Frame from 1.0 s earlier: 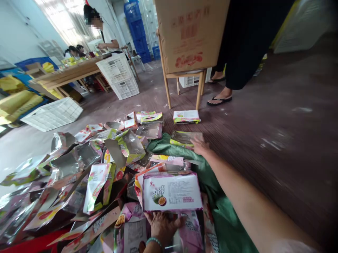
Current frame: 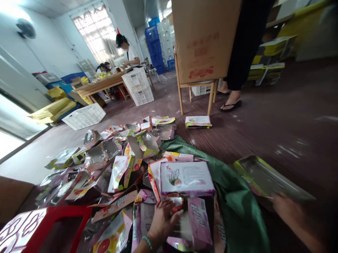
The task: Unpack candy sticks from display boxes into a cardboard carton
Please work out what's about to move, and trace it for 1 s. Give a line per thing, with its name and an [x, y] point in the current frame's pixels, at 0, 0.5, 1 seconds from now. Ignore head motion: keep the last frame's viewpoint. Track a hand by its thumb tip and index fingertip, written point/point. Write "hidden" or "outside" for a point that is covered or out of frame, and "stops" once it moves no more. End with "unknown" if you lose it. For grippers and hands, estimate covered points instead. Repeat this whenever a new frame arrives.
lime-green display box with clear window: [267, 183] [191, 162] [167, 204]
left hand: [180, 211]/[178, 203] [139, 207]/[128, 209] [163, 198]/[157, 182]
right hand: [274, 198]/[275, 204] [219, 180]/[213, 176] [225, 164]/[228, 157]

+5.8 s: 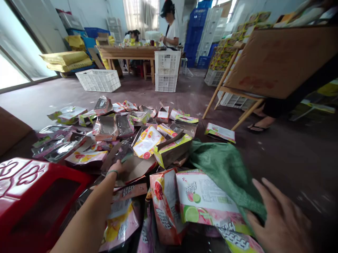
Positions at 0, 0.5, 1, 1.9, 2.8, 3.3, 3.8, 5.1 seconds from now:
green woven sack: [226, 172] [231, 170] [237, 176] [253, 189] [256, 211] stops
flattened display box with brown inside: [136, 169] [156, 158] [177, 183] outside stops
green and pink display box: [173, 150] [173, 150] [173, 150] [202, 186] [200, 186] [209, 196] [222, 211] [219, 202]
pink grapefruit display box: hidden hidden hidden hidden outside [69, 217] [188, 195] [182, 195]
left hand: [128, 170]/[121, 163] [143, 163]/[144, 163] [189, 169]/[181, 168] [183, 181]/[178, 180] outside [23, 215]/[25, 214] [199, 199]/[194, 202] unknown
right hand: [250, 208]/[250, 182] [250, 191]/[246, 183] unknown

